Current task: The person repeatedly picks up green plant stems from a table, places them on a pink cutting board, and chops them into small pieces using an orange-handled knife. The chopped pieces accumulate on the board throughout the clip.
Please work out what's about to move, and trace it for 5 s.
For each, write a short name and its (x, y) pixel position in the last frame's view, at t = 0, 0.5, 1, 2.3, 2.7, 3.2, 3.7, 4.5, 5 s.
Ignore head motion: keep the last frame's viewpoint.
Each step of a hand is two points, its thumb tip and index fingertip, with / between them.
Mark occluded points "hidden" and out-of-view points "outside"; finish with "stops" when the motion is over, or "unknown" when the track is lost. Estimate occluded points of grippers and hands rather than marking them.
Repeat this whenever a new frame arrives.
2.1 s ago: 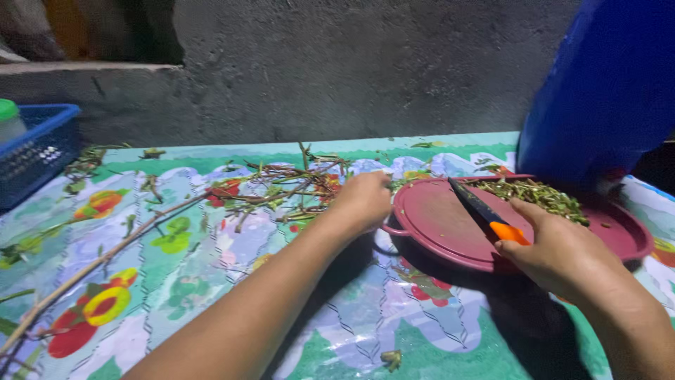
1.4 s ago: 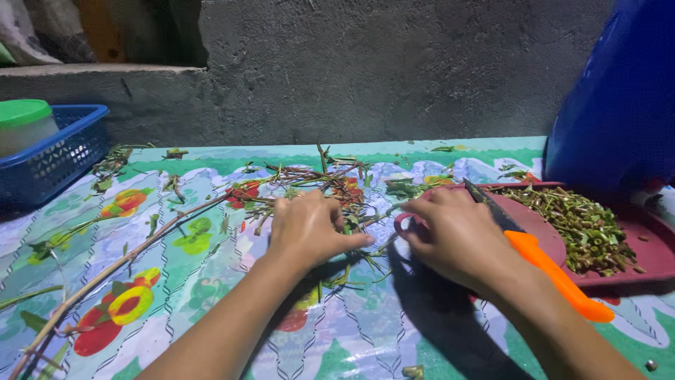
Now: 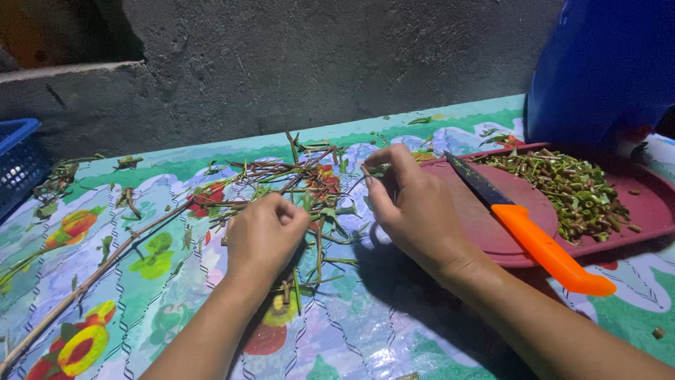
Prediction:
bunch of green plant stems: (364, 179) (376, 181) (369, 184) (364, 205) (351, 212) (349, 225) (354, 223) (361, 217) (361, 214)
left hand: (302, 213)/(291, 217) (306, 215)/(288, 226) (312, 220)/(303, 221) (321, 226)/(308, 228) (341, 213)/(332, 219) (348, 219)/(337, 222) (341, 210)/(332, 215) (291, 218)/(283, 207) (303, 199)/(297, 192)
right hand: (369, 180)/(375, 167) (389, 185)/(377, 173) (369, 181)/(361, 178) (369, 185)/(369, 191) (356, 197)/(355, 201) (357, 196)/(354, 202) (358, 195)/(355, 202) (366, 190)/(365, 196) (363, 192)/(361, 197)

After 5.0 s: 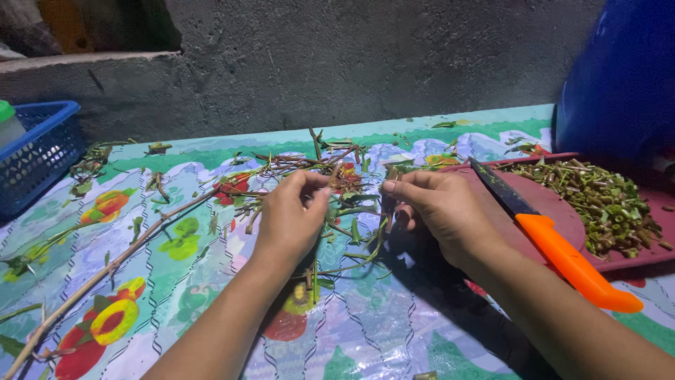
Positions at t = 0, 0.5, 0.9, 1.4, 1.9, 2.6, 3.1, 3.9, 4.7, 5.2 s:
bunch of green plant stems: (386, 209) (381, 206) (383, 211) (376, 211) (371, 199) (365, 188) (366, 194) (353, 193) (305, 172) (313, 177)
left hand: (328, 191)/(323, 183) (368, 207)/(369, 184) (371, 215)/(373, 195) (375, 210)/(373, 197) (376, 213)/(374, 189) (363, 206)/(362, 181) (362, 209)/(364, 186) (356, 204)/(358, 185) (313, 178)/(304, 164) (322, 182)/(310, 168)
right hand: (390, 187)/(387, 192) (392, 186)/(390, 194) (391, 184)/(392, 195) (391, 187)/(391, 195) (385, 189)/(389, 195) (400, 186)/(396, 178) (398, 197)/(400, 197) (415, 171)/(406, 171) (396, 202)/(375, 185) (373, 263)/(341, 240)

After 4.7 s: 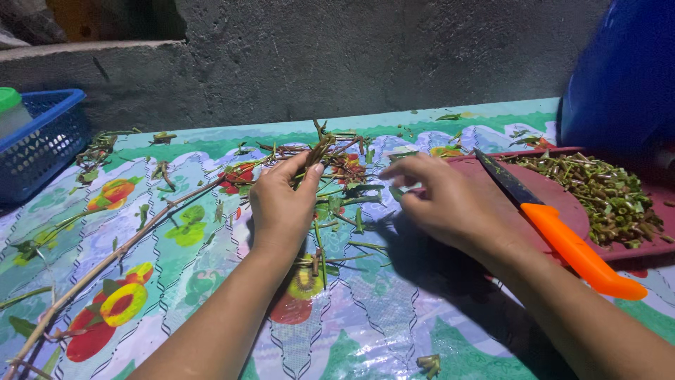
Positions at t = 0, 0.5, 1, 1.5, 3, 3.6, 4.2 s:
orange-handled knife: (539, 214) (539, 214) (539, 214) (539, 214) (565, 214) (573, 206) (569, 205)
bunch of green plant stems: (311, 161) (318, 166) (319, 168) (323, 163) (481, 197) (460, 200) (492, 202)
left hand: (319, 168)/(310, 153) (328, 171)/(316, 158) (326, 173)/(317, 161) (337, 167)/(338, 161) (489, 185)/(472, 173) (448, 172)/(439, 176) (538, 177)/(492, 173)
right hand: (401, 192)/(381, 175) (377, 252)/(346, 229) (366, 241)/(361, 230) (374, 218)/(376, 210) (607, 233)/(600, 220) (605, 231)/(597, 223) (606, 235)/(596, 227)

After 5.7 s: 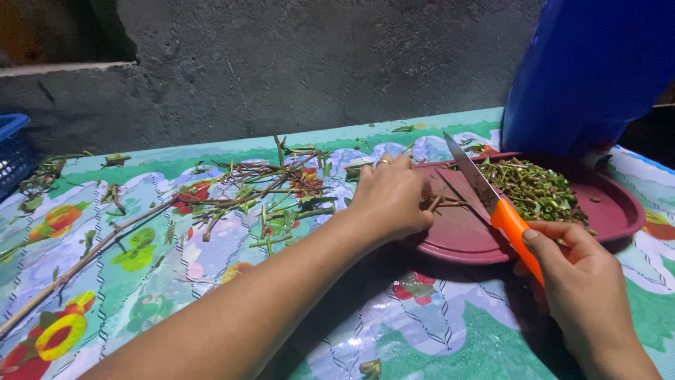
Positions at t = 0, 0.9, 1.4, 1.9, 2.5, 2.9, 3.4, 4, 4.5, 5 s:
orange-handled knife: (503, 211) (494, 216) (477, 225) (466, 225) (469, 225) (463, 237) (452, 229) (478, 246) (473, 245) (432, 223)
bunch of green plant stems: (432, 204) (433, 203) (420, 209) (419, 212) (420, 211) (419, 210) (420, 210) (423, 212) (421, 214) hidden
left hand: (426, 221)/(424, 198) (438, 222)/(436, 179) (422, 222)/(412, 205) (421, 221)/(413, 211) (419, 218)/(403, 211) (412, 216)/(403, 211) (412, 214)/(411, 212) (415, 216)/(410, 215) (411, 215)/(405, 213) (412, 219)/(409, 218)
right hand: (529, 233)/(525, 228) (530, 236)/(522, 235) (505, 237)/(495, 223) (476, 251)/(476, 237) (485, 256)/(482, 225) (479, 275)/(475, 233) (459, 256)/(455, 214) (496, 275)/(490, 240) (496, 279)/(490, 243) (442, 248)/(438, 217)

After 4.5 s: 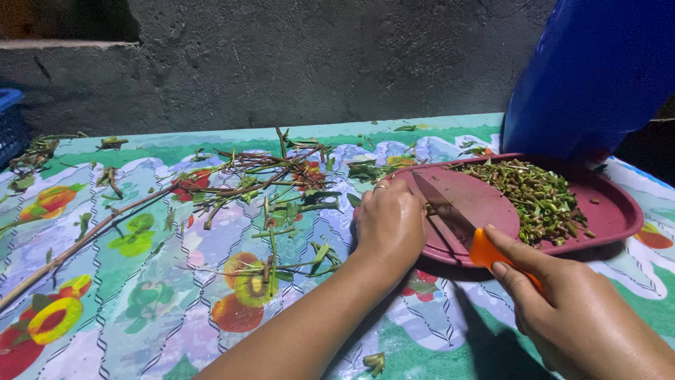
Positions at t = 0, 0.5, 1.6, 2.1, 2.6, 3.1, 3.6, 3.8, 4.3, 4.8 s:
orange-handled knife: (479, 242) (439, 219) (472, 250) (434, 217) (485, 235) (466, 246) (431, 224) (429, 216) (460, 240) (456, 250)
bunch of green plant stems: (428, 210) hidden (419, 210) (413, 210) (414, 209) (418, 212) (414, 221) (414, 216) (414, 213) (415, 207)
left hand: (418, 210)/(412, 208) (420, 214)/(417, 212) (417, 211)/(413, 210) (416, 213)/(412, 208) (419, 210)/(413, 202) (409, 217)/(409, 206) (408, 218)/(407, 207) (409, 216)/(408, 205) (408, 214)/(407, 203) (413, 201)/(407, 196)
right hand: (500, 275)/(495, 241) (449, 244)/(446, 213) (492, 284)/(483, 239) (443, 246)/(439, 204) (502, 259)/(499, 227) (479, 279)/(474, 235) (445, 251)/(439, 211) (438, 243)/(434, 200) (483, 274)/(479, 233) (467, 288)/(465, 242)

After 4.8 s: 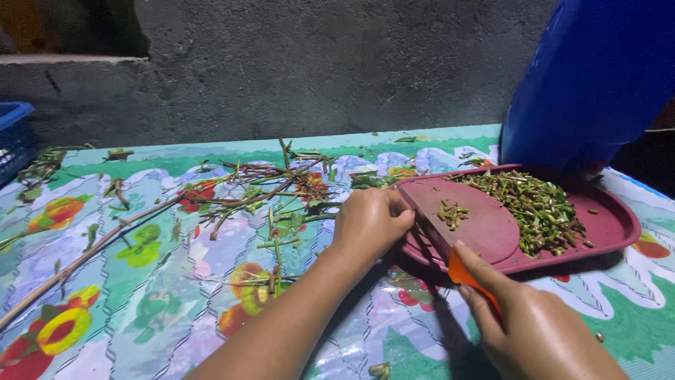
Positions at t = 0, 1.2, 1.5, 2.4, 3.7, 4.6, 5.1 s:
orange-handled knife: (456, 261) (459, 263) (455, 258) (474, 260) (422, 235) (483, 258) (436, 244)
left hand: (412, 213)/(406, 207) (406, 226)/(404, 216) (405, 225)/(403, 215) (400, 225)/(407, 215) (391, 219)/(396, 208) (409, 212)/(404, 205) (405, 217)/(403, 213)
right hand: (467, 299)/(464, 252) (472, 292)/(465, 241) (472, 292)/(462, 242) (494, 295)/(490, 253) (438, 266)/(426, 216) (509, 296)/(499, 256) (450, 272)/(440, 229)

